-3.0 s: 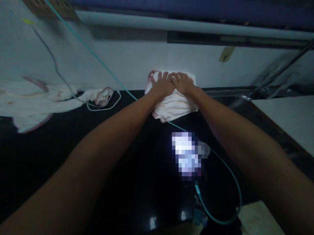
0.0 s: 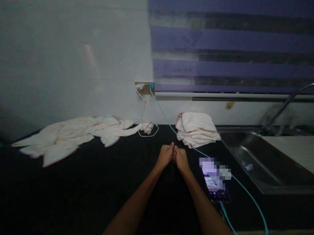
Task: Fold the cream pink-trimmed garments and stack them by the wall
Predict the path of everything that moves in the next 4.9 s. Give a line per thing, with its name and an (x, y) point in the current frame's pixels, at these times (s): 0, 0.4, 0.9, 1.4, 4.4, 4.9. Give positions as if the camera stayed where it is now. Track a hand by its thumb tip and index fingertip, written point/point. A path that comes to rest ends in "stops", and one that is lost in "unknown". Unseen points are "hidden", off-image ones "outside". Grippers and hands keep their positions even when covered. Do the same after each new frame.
cream pink-trimmed garment: (114, 132) (114, 132) (115, 131) (124, 140) (148, 180) (132, 178)
left hand: (175, 142)/(172, 155) (155, 140)/(151, 150) (127, 140)/(124, 139) (147, 150)/(143, 153) (148, 169)/(141, 173) unknown
right hand: (175, 145)/(176, 156) (172, 146)/(174, 159) (169, 147)/(172, 160) (165, 152)/(167, 159) (153, 159)/(153, 148) (159, 152)/(151, 156)

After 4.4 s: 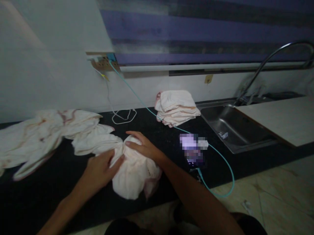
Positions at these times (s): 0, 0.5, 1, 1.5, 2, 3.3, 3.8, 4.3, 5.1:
cream pink-trimmed garment: (129, 166) (110, 173) (113, 183) (84, 204) (76, 219) (40, 214) (63, 217) (70, 217) (104, 193)
right hand: (124, 146)/(125, 134) (130, 137)/(124, 143) (127, 149)/(131, 142) (138, 140)/(138, 143) (133, 135)/(135, 135) (156, 179)/(150, 174) (156, 173)/(152, 161) (162, 164)/(163, 156) (166, 149)/(161, 144)

